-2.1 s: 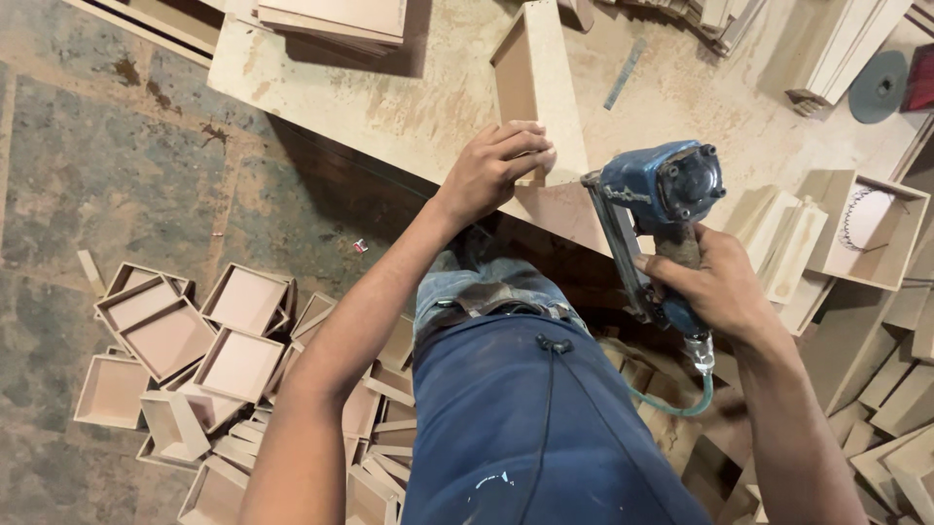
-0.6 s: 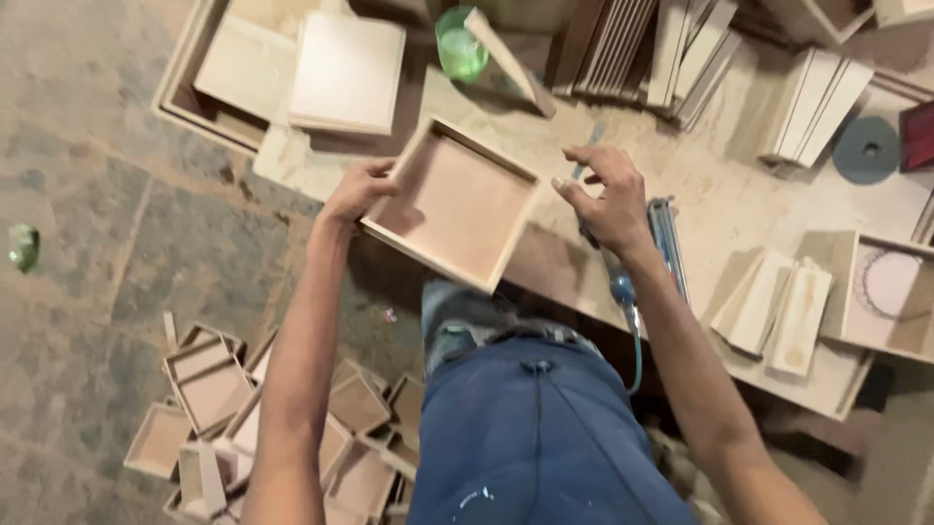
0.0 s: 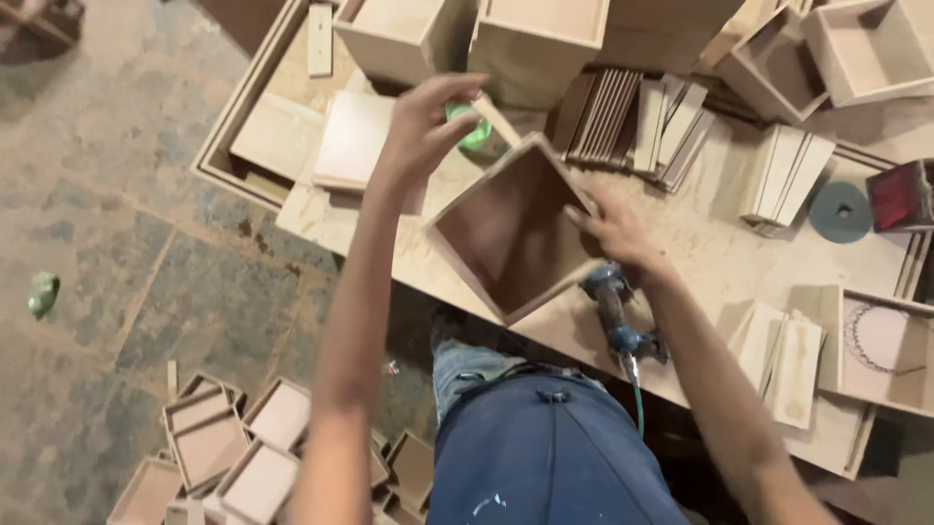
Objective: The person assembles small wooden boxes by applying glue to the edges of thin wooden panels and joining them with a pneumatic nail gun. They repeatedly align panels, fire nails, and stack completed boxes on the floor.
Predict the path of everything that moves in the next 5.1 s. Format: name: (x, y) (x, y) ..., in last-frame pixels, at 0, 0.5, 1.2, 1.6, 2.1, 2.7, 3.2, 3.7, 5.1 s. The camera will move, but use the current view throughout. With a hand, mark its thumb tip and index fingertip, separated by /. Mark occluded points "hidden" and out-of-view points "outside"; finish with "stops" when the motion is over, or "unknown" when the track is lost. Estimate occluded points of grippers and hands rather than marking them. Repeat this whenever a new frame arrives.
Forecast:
blue pneumatic nail gun: (620, 309) (620, 309) (620, 309) (620, 309) (620, 309) hidden hidden hidden (632, 282)
shallow square wooden box: (514, 229) (528, 241) (547, 250) (541, 259) (404, 317) (320, 524) outside outside hidden
left hand: (478, 135)/(483, 94) (470, 213)/(448, 161) (480, 275)/(459, 203) (476, 280)/(453, 221) (373, 363)/(360, 349) outside outside outside (455, 296)/(445, 312)
right hand: (567, 212)/(567, 186) (586, 260)/(598, 237) (606, 231)/(626, 163) (595, 232)/(616, 167) (485, 254)/(454, 248) (325, 439)/(339, 424) (370, 465)/(377, 459) (319, 471)/(321, 473) (597, 287)/(630, 259)

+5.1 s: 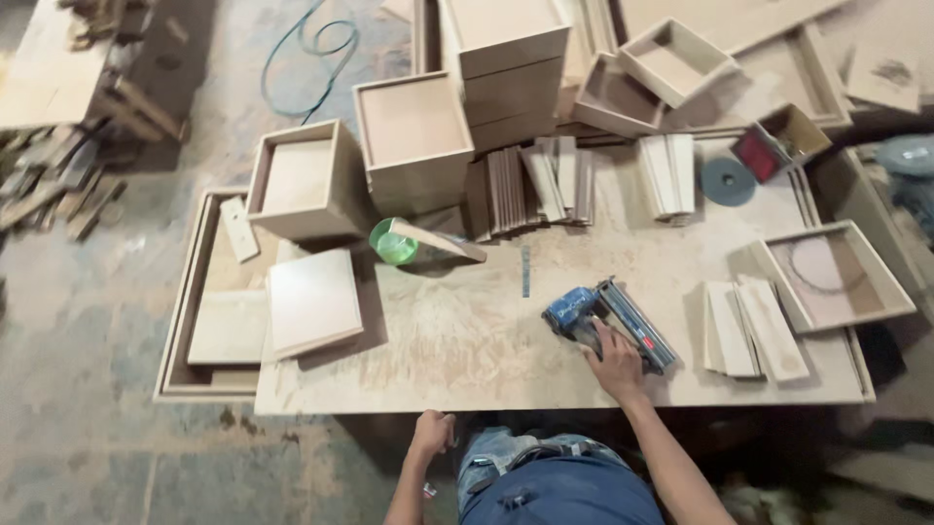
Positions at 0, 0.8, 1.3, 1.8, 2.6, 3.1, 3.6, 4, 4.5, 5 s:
wooden glue spreader stick: (438, 241) (438, 241) (438, 241) (438, 241) (421, 233) (413, 230) (413, 211) (441, 262) (423, 285) (407, 294)
bunch of wide wooden slats: (773, 330) (757, 313) (763, 312) (540, 281) (352, 334) (318, 332) (315, 337) (323, 324) (317, 302) (314, 292)
left hand: (460, 413)/(458, 432) (433, 442)/(439, 439) (480, 371)/(487, 362) (506, 311)/(491, 291) (382, 363)/(387, 348) (358, 344)/(356, 328) (354, 346)/(351, 335) (359, 343)/(359, 323) (363, 313)/(358, 303) (364, 309)/(356, 289)
right hand: (579, 345)/(593, 308) (743, 338)/(782, 315) (751, 342)/(791, 320) (577, 296)/(544, 312) (414, 241)/(407, 230) (410, 232)/(404, 229) (394, 230)/(396, 231) (436, 259)/(438, 260) (432, 302)/(418, 277) (421, 306)/(402, 283)

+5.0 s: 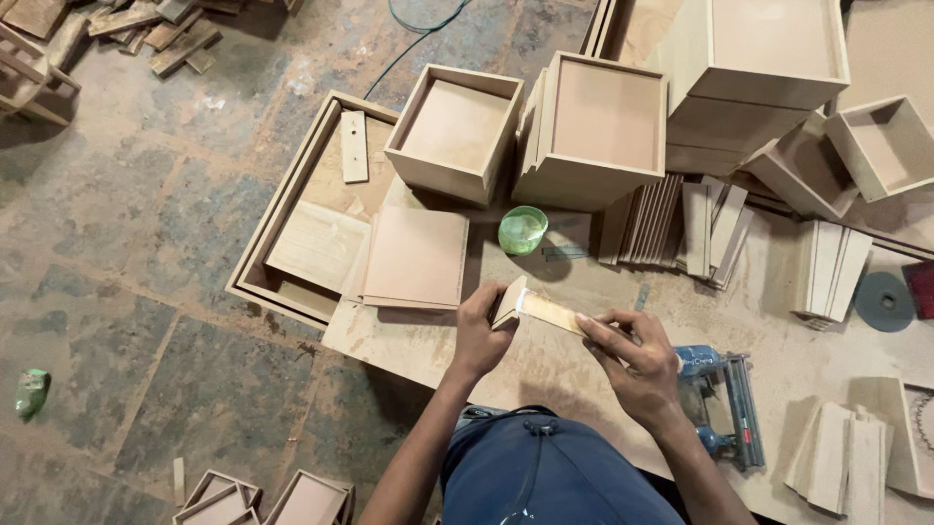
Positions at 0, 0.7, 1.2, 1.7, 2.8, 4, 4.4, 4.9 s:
wooden glue spreader stick: (560, 316) (575, 301) (576, 296) (548, 348) (585, 314) (583, 331) (706, 340) (774, 431)
bunch of wide wooden slats: (509, 303) (508, 314) (509, 318) (510, 312) (495, 307) (484, 301) (554, 315) (546, 339)
left hand: (513, 316)/(514, 292) (511, 325)/(515, 298) (510, 328)/(512, 303) (516, 324)/(512, 301) (475, 292)/(487, 277) (468, 292)/(476, 279) (576, 332)/(567, 305) (596, 346)/(603, 320)
right hand: (586, 345)/(582, 317) (594, 337)/(595, 310) (595, 331)/(595, 302) (587, 371)/(575, 349) (593, 358)/(594, 322) (595, 368)/(590, 334) (698, 368)/(706, 336) (767, 451)/(780, 425)

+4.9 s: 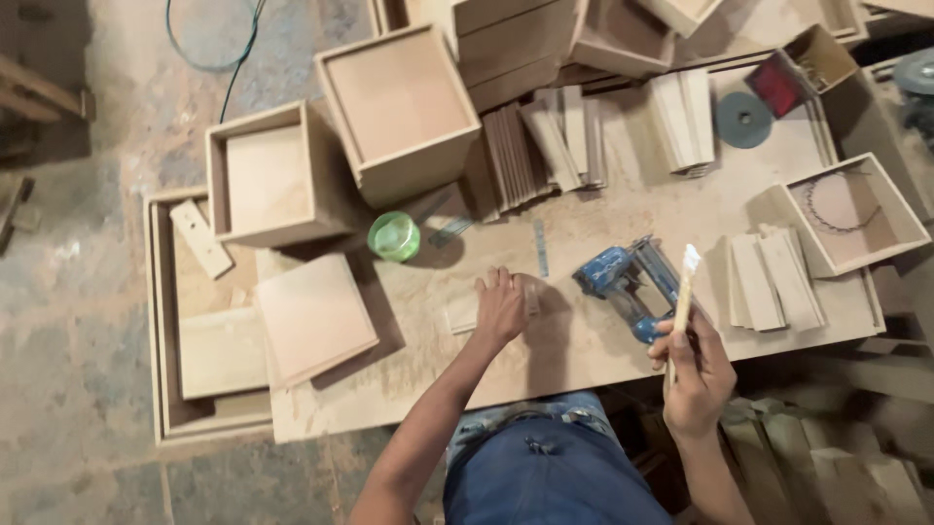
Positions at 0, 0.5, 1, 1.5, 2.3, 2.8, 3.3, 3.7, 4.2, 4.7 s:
wooden glue spreader stick: (682, 309) (773, 262) (831, 238) (811, 231) (800, 221) (462, 285) (460, 256) (421, 223) (428, 231) (435, 280)
bunch of narrow wooden slats: hidden (582, 137) (582, 137) (587, 127) (570, 257) (445, 399) (351, 445) (329, 425) (336, 391) (343, 383)
small stack of narrow wooden slats: hidden hidden (625, 131) (627, 170) stops
left hand: (521, 300)/(516, 274) (628, 187)/(638, 160) (637, 168)/(645, 155) (603, 180)/(635, 146) (618, 233)/(611, 220) (441, 371)/(452, 374) (348, 431)/(348, 436) (331, 417)/(331, 422) (345, 378)/(348, 384) (352, 369)/(355, 375)
right hand: (680, 334)/(683, 304) (774, 281)/(774, 261) (827, 254)/(826, 239) (809, 246)/(806, 231) (803, 241)/(792, 220) (493, 295)/(478, 279) (454, 261)/(442, 251) (397, 249)/(405, 248) (406, 255)/(408, 250) (447, 282)/(446, 280)

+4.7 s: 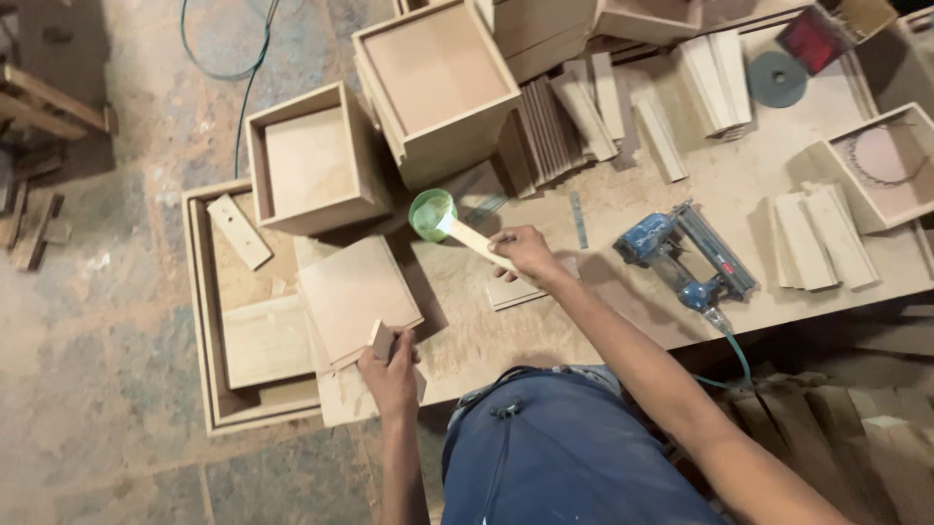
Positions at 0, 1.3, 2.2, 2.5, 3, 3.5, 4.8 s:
wooden glue spreader stick: (479, 245) (533, 295) (521, 318) (525, 292) (491, 341) (600, 285) (682, 230)
bunch of narrow wooden slats: (391, 354) (473, 286) (477, 298) (478, 290) (456, 289) (469, 278) (560, 256)
left hand: (407, 330)/(410, 336) (484, 284)/(464, 290) (486, 290)/(468, 295) (492, 290)/(470, 297) (474, 288)/(465, 297) (434, 266)/(456, 265) (548, 256)/(554, 249)
right hand: (492, 246)/(489, 245) (557, 330)/(546, 298) (560, 344)/(541, 323) (558, 327)/(543, 299) (545, 359)/(528, 341) (643, 322)/(633, 284) (738, 267)/(736, 232)

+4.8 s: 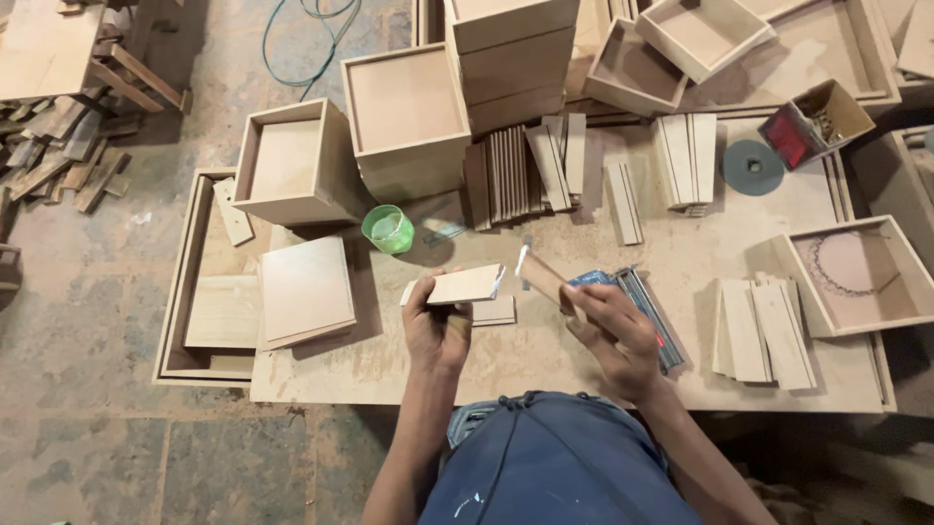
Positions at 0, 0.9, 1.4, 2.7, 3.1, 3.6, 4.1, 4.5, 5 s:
wooden glue spreader stick: (549, 281) (535, 298) (571, 280) (418, 222) (430, 228) (430, 228) (430, 228) (430, 228) hidden
bunch of narrow wooden slats: (454, 286) (448, 286) (433, 277) (451, 275) stops
thin square wooden panel: (306, 287) (306, 287) (306, 287) (306, 287) (306, 287) (303, 286) (362, 329) (486, 312) (488, 324)
left hand: (429, 280)/(437, 275) (423, 287)/(428, 283) (442, 273)/(435, 262) outside (284, 362)/(274, 353) (273, 339)/(267, 337) (322, 370)/(318, 367) (423, 332)/(418, 326) (422, 335)/(417, 330)
right hand: (569, 323)/(566, 288) (553, 340)/(548, 308) (572, 324)/(579, 289) (412, 232)/(410, 203) (355, 305)/(357, 293) (346, 306)/(348, 290) (422, 337)/(418, 325) (523, 322)/(521, 315) (528, 336)/(522, 321)

